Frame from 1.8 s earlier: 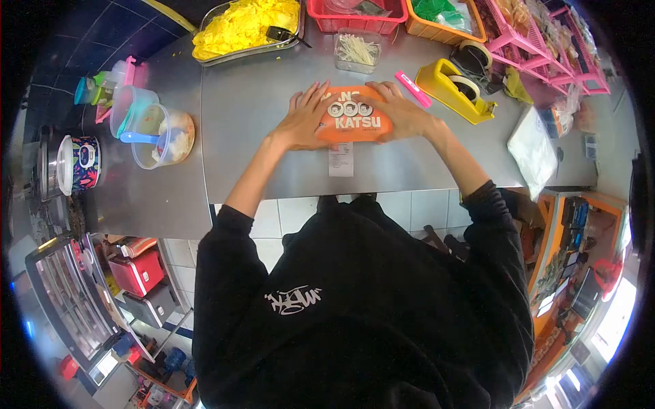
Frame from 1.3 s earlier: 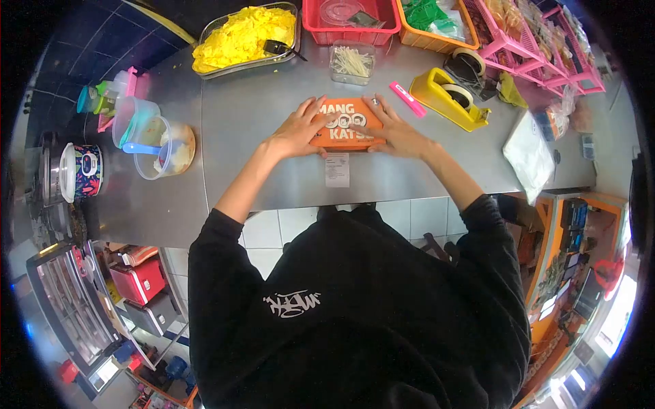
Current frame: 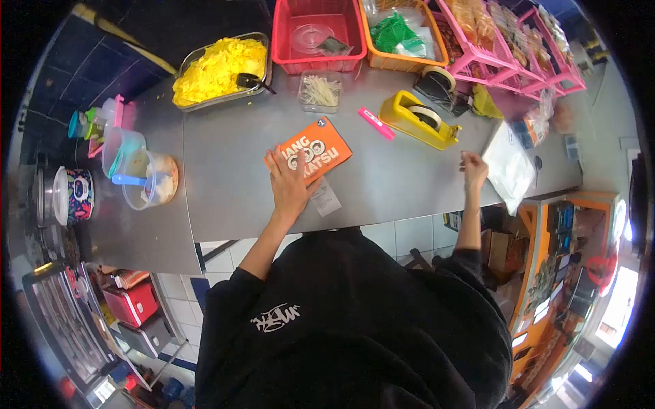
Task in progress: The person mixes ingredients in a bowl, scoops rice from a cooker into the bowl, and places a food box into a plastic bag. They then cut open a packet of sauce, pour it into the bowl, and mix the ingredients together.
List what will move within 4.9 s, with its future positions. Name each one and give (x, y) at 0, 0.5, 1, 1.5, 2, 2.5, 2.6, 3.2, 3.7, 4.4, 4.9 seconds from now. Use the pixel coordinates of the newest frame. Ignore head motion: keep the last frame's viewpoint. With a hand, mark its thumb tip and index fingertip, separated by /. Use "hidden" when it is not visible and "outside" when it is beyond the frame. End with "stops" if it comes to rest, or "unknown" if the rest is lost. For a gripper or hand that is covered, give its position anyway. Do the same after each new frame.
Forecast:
orange Mang Katsu food box: (315, 150) (310, 151) (315, 149) (334, 151) (335, 154) (335, 154) (335, 154) (335, 152) (332, 156) stops
white paper receipt: (325, 197) (325, 197) (384, 178) (335, 160) (339, 159) (341, 159) (341, 158) (340, 155) (336, 159) stops
clear plastic carrier bag: hidden hidden hidden hidden hidden hidden hidden hidden (507, 164) (514, 170) (525, 172)
left hand: (320, 177)/(301, 150) (315, 182)/(319, 159) (319, 179)/(317, 156) (340, 178)/(340, 161) (344, 172)/(329, 135) (343, 172)/(324, 132) (343, 173)/(324, 132) (347, 167)/(346, 145) (491, 190)/(500, 177) (506, 194)/(506, 189) (505, 198)/(510, 189)
right hand: (460, 153)/(458, 154) (329, 173)/(333, 148) (387, 189)/(398, 178) (369, 152)/(387, 129) (456, 129)/(454, 134) (469, 130)/(467, 128) (436, 131)/(433, 122) (486, 130)/(485, 129) (498, 183)/(499, 183) (500, 185)/(501, 180) (514, 176)/(516, 175)

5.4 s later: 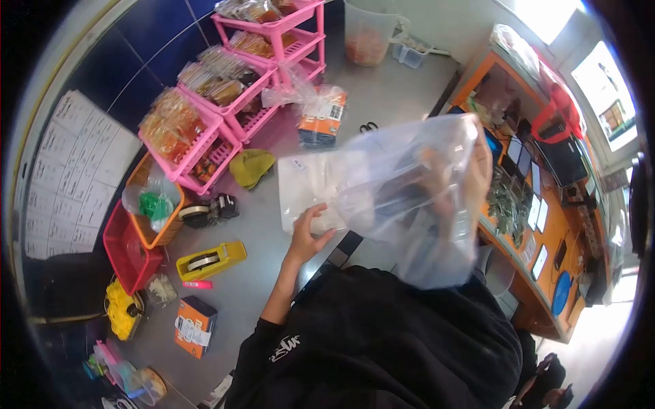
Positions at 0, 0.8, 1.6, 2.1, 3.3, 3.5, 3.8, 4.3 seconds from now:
orange Mang Katsu food box: (195, 326) (195, 326) (195, 326) (195, 326) (195, 326) (194, 325) (158, 314) (194, 368)
white paper receipt: (192, 332) (192, 332) (192, 332) (192, 332) (192, 332) (192, 332) (155, 319) (168, 326)
clear plastic carrier bag: (414, 194) (441, 231) (335, 254) (284, 280) (239, 365) (226, 378) (225, 371) (246, 328)
left hand: (335, 232)/(325, 207) (380, 238)/(377, 236) (253, 245)/(254, 259) (265, 356)/(210, 334) outside outside (198, 406)/(165, 394) (203, 373)/(178, 364)
right hand: (454, 146)/(441, 128) (487, 191)/(485, 192) (395, 240)/(394, 243) (298, 331)/(263, 320) (200, 362)/(191, 354) (205, 338)/(173, 339) (168, 332)/(132, 331) (196, 380)/(160, 375)

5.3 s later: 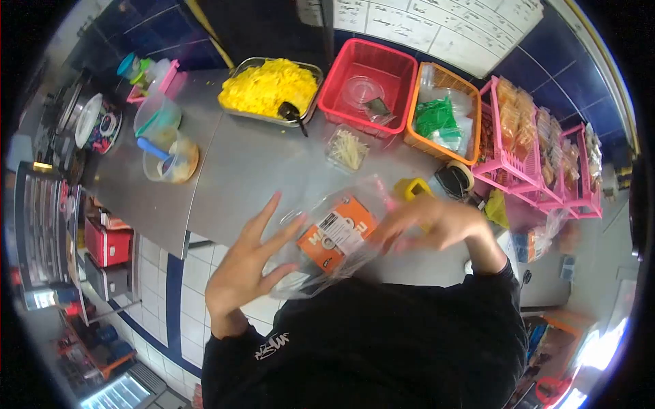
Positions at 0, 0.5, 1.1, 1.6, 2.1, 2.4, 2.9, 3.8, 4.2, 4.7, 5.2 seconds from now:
orange Mang Katsu food box: (337, 233) (342, 234) (342, 234) (342, 234) (320, 237) (322, 237) (337, 241) (309, 231) (309, 238) (305, 246) (305, 246)
white paper receipt: (340, 232) (347, 231) (347, 231) (347, 231) (314, 241) (312, 249) (307, 247) (299, 244) (292, 252) (267, 263) hidden
clear plastic carrier bag: (333, 240) (341, 241) (341, 241) (341, 241) (348, 210) (359, 203) (354, 207) (308, 218) (313, 224) (307, 227) (319, 227)
plastic-wrapped disposable cutlery: hidden (442, 142) (490, 144) (379, 190) hidden hidden hidden hidden hidden hidden hidden
left hand: (293, 260)/(310, 215) (441, 145)/(443, 133) (445, 146)/(442, 139) (356, 211)/(348, 162) (253, 290)/(238, 265) (269, 287)/(247, 253) (272, 281)/(254, 246) (203, 241)/(207, 218) (205, 254)/(206, 243) (251, 235)/(237, 217) (299, 251)/(299, 226)
right hand: (405, 231)/(384, 218) (449, 144)/(449, 144) (510, 131)/(508, 126) (389, 200)/(384, 188) (298, 250)/(298, 250) (312, 257)/(308, 255) (329, 217)/(323, 206) (368, 248)/(380, 235) (395, 265)/(397, 259) (359, 264)/(345, 257) (309, 230)/(307, 221)

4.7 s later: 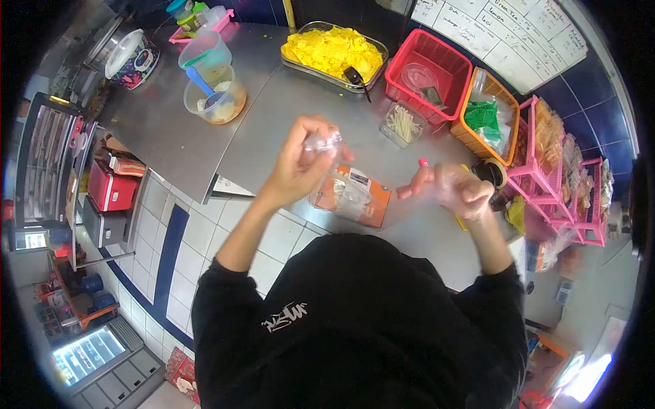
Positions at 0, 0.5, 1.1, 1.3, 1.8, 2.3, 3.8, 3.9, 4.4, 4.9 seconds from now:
clear plastic carrier bag: (358, 186) (366, 191) (353, 195) (354, 192) (354, 194) (359, 192) (351, 200) (351, 198) (352, 195) (354, 192)
left hand: (341, 163)/(336, 139) (387, 189)/(400, 160) (362, 158)/(359, 155) (365, 161)/(361, 158) (361, 154)/(356, 151) (364, 175)/(364, 168) (351, 204)/(346, 180) (351, 214)/(350, 198) (354, 218)/(355, 212) (345, 192)/(336, 187)
right hand: (456, 203)/(442, 195) (384, 179)/(386, 168) (380, 195)/(376, 182) (381, 180)/(387, 167) (379, 184)/(380, 176) (381, 176)/(383, 158) (386, 174)/(381, 160) (378, 166)/(373, 159) (379, 166)/(376, 153) (377, 167)/(374, 166)

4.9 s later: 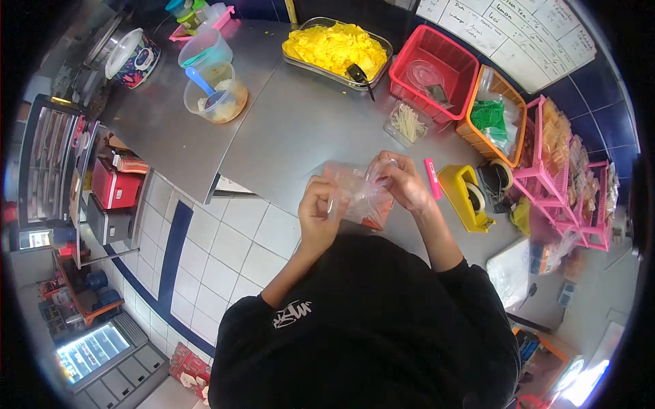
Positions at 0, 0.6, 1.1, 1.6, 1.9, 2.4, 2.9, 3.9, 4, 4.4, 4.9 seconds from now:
orange Mang Katsu food box: (357, 196) (357, 196) (357, 196) (357, 196) (357, 196) (364, 202) (513, 307) (550, 284) (552, 284) (559, 285) (561, 283)
white paper receipt: hidden hidden (351, 196) hidden hidden hidden (523, 317) hidden hidden hidden hidden
clear plastic carrier bag: (357, 192) (355, 190) (357, 190) (354, 188) (363, 195) (356, 200) (511, 299) (551, 284) (554, 283) (561, 281) (562, 286)
left hand: (347, 197)/(338, 192) (357, 238)/(352, 233) (342, 256)/(343, 253) (352, 234)/(352, 222) (379, 223)/(367, 170) (368, 216)/(366, 206) (480, 323)/(509, 302) (412, 246)/(421, 241) (407, 245)/(414, 238) (317, 178)/(307, 167) (200, 110)/(192, 108)
right hand: (379, 171)/(377, 169) (392, 139)/(383, 136) (370, 123)/(380, 124) (374, 178)/(359, 147) (384, 201)/(375, 168) (355, 255)/(364, 248) (576, 333)/(577, 339) (547, 280)/(554, 275) (553, 282)/(558, 280) (569, 250)/(575, 249) (529, 226)/(538, 219)

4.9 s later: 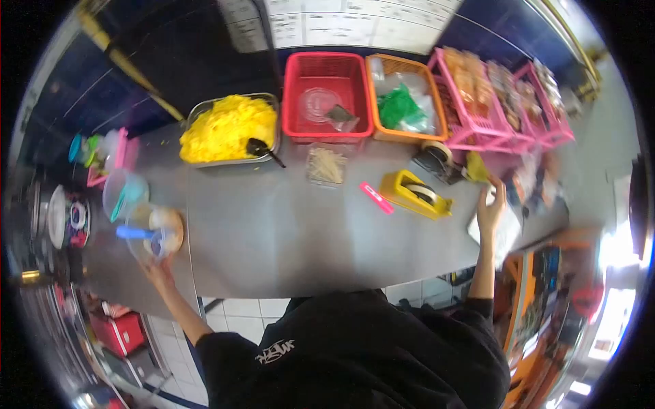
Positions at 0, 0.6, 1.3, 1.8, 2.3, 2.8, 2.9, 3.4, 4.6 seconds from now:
clear mixing bowl with rice and blue scoop: (155, 232) (278, 244) (322, 232) stops
orange-red sauce packet: hidden hidden (485, 97) (467, 202) (469, 211) (479, 215) (478, 216) (484, 221) (463, 230)
black-handled scissors: (525, 215) (525, 215) (525, 215) (525, 215) (522, 218) (517, 235) (517, 237) (504, 261) (470, 248)
left hand: (150, 254)/(142, 253) (270, 280)/(247, 275) (363, 254)/(340, 240) (467, 203)/(458, 188) (471, 209)/(459, 193) (491, 229)/(467, 194) (492, 230)/(464, 194) (499, 234)/(469, 194) (481, 249)/(453, 200)
right hand: (487, 188)/(492, 177) (466, 100)/(477, 98) (471, 99)/(477, 99) (497, 200)/(499, 192) (525, 222)/(525, 214) (518, 234)/(521, 234) (518, 235)/(521, 234) (505, 261)/(504, 259) (468, 269)/(476, 265)

